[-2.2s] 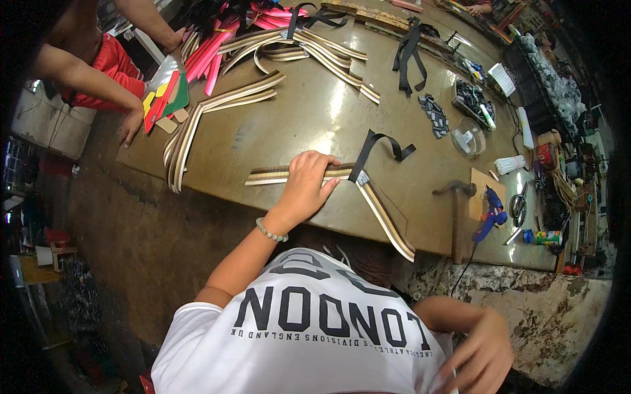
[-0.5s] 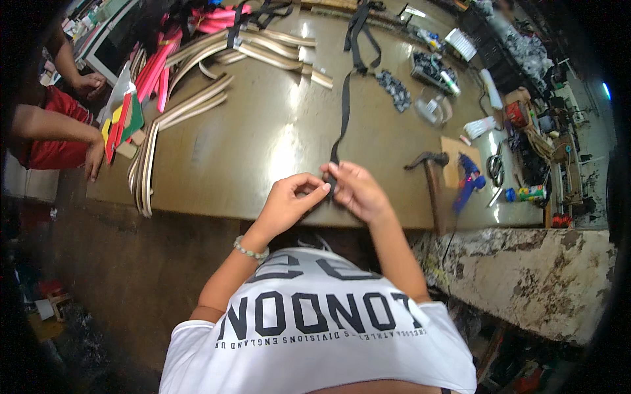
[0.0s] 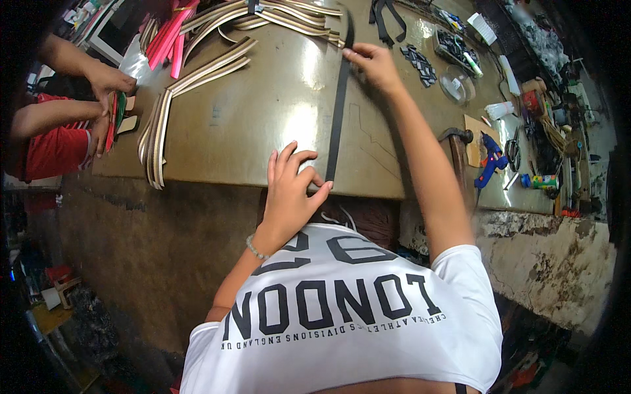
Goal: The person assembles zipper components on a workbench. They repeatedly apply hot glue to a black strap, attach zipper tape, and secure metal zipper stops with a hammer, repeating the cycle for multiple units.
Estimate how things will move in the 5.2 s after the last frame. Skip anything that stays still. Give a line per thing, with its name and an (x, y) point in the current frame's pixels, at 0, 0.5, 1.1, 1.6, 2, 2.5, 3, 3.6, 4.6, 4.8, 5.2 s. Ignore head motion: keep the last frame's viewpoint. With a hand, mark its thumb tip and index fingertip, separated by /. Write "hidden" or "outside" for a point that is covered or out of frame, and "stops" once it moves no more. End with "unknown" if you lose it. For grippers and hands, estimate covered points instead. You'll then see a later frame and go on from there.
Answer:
blue hot glue gun: (492, 157) (492, 157) (455, 107) (378, 118) (380, 105) (491, 123) (492, 153) (493, 153) (493, 153) (493, 153) (498, 150)
striped V-shaped strap: (169, 92) (169, 92) (169, 92) (169, 92) (169, 92) (169, 92) (169, 94) (376, 70) (334, 114) stops
left hand: (328, 187)/(320, 184) (326, 199)/(328, 183) stops
right hand: (343, 54)/(347, 51) (422, 115)/(428, 108) (454, 124)/(461, 116) (379, 130)/(390, 103) (380, 116)/(390, 93) (479, 127)/(495, 127) (490, 168)/(489, 170) (370, 94)/(383, 58) (339, 126)/(343, 111) (448, 140)/(460, 141) (488, 146)/(503, 151)

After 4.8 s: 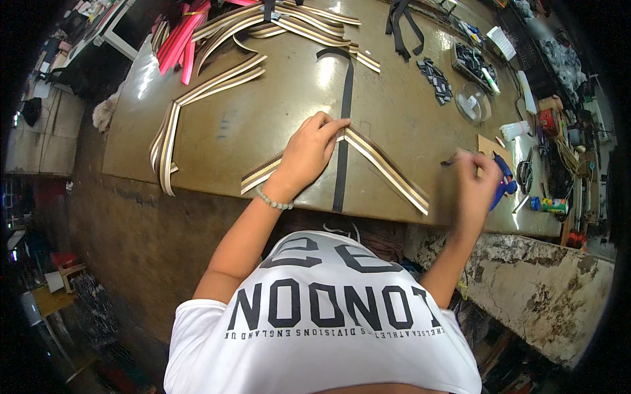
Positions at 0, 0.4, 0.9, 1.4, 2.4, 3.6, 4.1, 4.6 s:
blue hot glue gun: (505, 178) (509, 173) (512, 158) (426, 143) (389, 156) (507, 204) stops
striped V-shaped strap: (344, 131) (346, 132) (349, 128) (349, 128) (349, 127) (347, 128) (347, 130) (358, 153)
small black label: hidden hidden hidden hidden hidden (434, 86) (444, 114) (366, 166)
left hand: (335, 137)/(346, 126) (339, 136)/(348, 125) (184, 134)/(162, 120) (319, 140)/(321, 126) (336, 145)/(340, 134) (333, 144)/(335, 132) (332, 148)/(336, 137) (340, 172)/(345, 158)
right hand: (459, 163)/(472, 164) (500, 167)/(514, 174) (503, 156)/(514, 155) (425, 152)/(437, 140) (387, 161)/(401, 147) (434, 89)/(439, 91) (445, 110)/(447, 112) (371, 170)/(373, 161)

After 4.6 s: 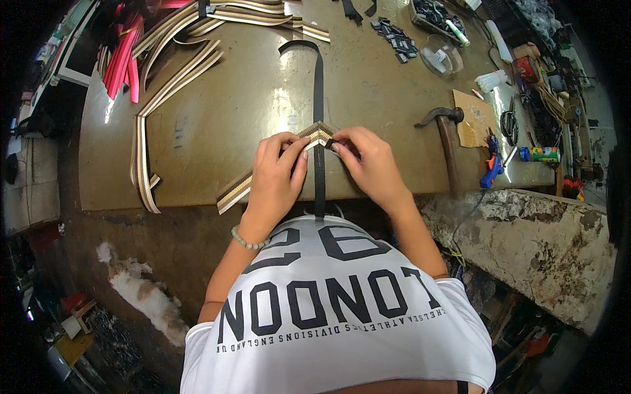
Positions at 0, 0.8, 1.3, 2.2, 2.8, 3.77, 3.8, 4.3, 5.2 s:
black ribbon strip: (318, 113) (319, 136) (323, 128) (318, 115) (318, 115) (321, 114) (321, 114) (317, 111) (342, 111)
striped V-shaped strap: (319, 132) (319, 132) (318, 132) (320, 135) (321, 136) (323, 135) (324, 135) (319, 132) (334, 137)
claw hammer with wooden handle: (447, 140) (447, 140) (447, 140) (447, 140) (447, 140) (372, 139) (375, 151) (435, 112) (438, 113)
small black label: (330, 144) (326, 134) (325, 134) (325, 136) (325, 133) (330, 133) (330, 133) (328, 131) hidden
left hand: (305, 156)/(307, 140) (310, 185)/(318, 153) (313, 141)/(306, 132) (317, 141)/(319, 120) (315, 143)/(319, 120) (276, 139)/(287, 129) (278, 140)/(288, 130) (307, 143)/(299, 131) (327, 130)/(321, 122)
right hand: (337, 147)/(337, 137) (329, 137)/(332, 129) (330, 141)/(331, 125) (344, 142)/(333, 123) (350, 160)/(332, 140) (359, 155)/(376, 160) (355, 160)/(372, 163) (434, 125)/(445, 113) (335, 138)/(335, 133)

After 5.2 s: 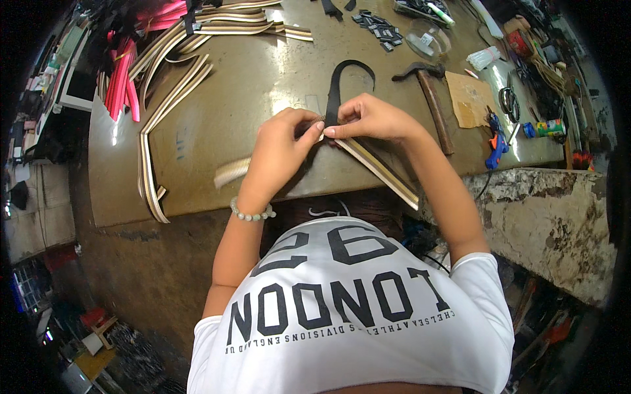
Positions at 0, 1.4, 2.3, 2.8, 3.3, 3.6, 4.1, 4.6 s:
black ribbon strip: (332, 106) (318, 152) stops
blue hot glue gun: (497, 141) (497, 141) (496, 115) (363, 101) (359, 119) (373, 143) (493, 115) (497, 120)
striped V-shaped strap: (327, 133) (311, 123) stops
left hand: (318, 127)/(313, 120) (304, 124)/(311, 115) (300, 141)/(300, 131) (302, 141)/(304, 131) (303, 141)/(305, 131) (302, 142)/(303, 131) stops
right hand: (328, 134)/(329, 129) (331, 214)/(324, 208) (487, 116)/(502, 115) (362, 110)/(375, 90) (359, 131)/(373, 106) (388, 149)/(392, 130) (485, 99)/(492, 112) (423, 25)/(426, 22)

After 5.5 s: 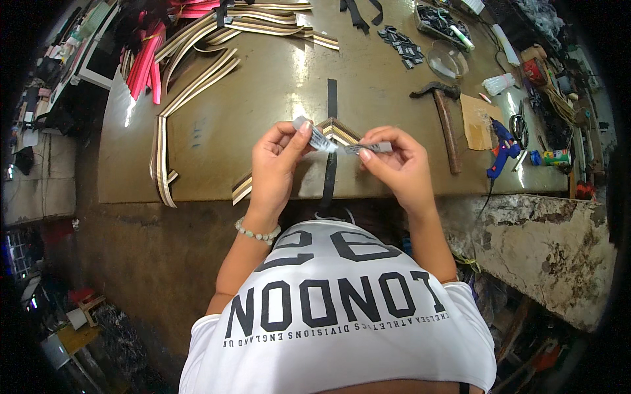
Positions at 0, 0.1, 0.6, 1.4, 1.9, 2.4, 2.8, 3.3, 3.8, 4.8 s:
black ribbon strip: (331, 165) (331, 165) (331, 165) (331, 165) (331, 165) (331, 165) (331, 165) (331, 165) (343, 139) (328, 105)
white printed label: (367, 148) (373, 157) (335, 135) (350, 151) (350, 148) (341, 153) (327, 131) (328, 129) (328, 129) (323, 132)
white printed label: (315, 136) (310, 137) (349, 161) (324, 146) (326, 153) (315, 151) (306, 139) (308, 140) (310, 139) hidden
left hand: (304, 127)/(308, 129) (295, 124)/(299, 128) (325, 137)/(349, 142) (336, 151)/(338, 142) (338, 153)/(339, 149) (331, 154)/(329, 150) (323, 132)/(312, 133) (322, 135)/(318, 133) (324, 136)/(321, 131) (328, 132)/(329, 117)
right hand: (362, 157)/(365, 141) (363, 166)/(366, 150) (345, 140)/(338, 136) (360, 150)/(351, 139) (353, 154)/(349, 137) (349, 152)/(345, 147) (330, 128)/(336, 128) (344, 136)/(357, 133) (345, 134)/(340, 121) (439, 112)/(453, 105)

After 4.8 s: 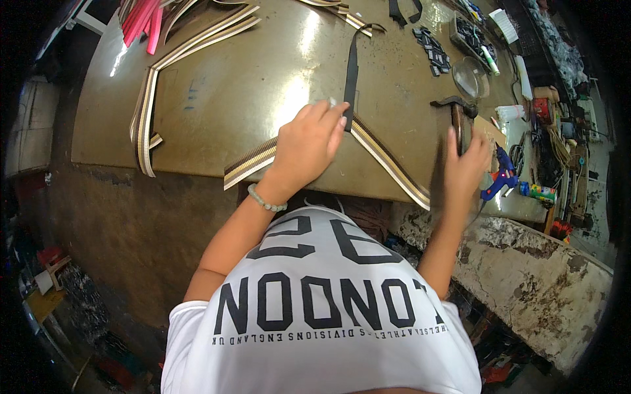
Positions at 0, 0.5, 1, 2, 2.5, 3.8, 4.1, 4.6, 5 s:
blue hot glue gun: (505, 174) (505, 174) (505, 174) (505, 174) (505, 174) (505, 174) (504, 171) (452, 115) (381, 109)
striped V-shaped strap: (348, 122) (345, 119) (348, 122) outside outside outside outside hidden hidden
claw hammer with wooden handle: (459, 129) (388, 130) (458, 135) (452, 132) (454, 133) (458, 140) stops
black ribbon strip: hidden hidden hidden hidden outside (327, 90) stops
left hand: (344, 121)/(347, 105) (317, 132)/(315, 115) (322, 119)/(320, 113) outside (420, 20)/(407, 15) (307, 189)/(315, 172) (306, 194)/(314, 175) stops
right hand: (455, 127)/(469, 124) (390, 158)/(394, 166) (452, 151)/(449, 156) (448, 149)/(458, 155) (444, 148)/(454, 157) (341, 28)/(353, 19) (486, 153)/(507, 172) (453, 131)/(462, 123) (377, 120)/(394, 102)

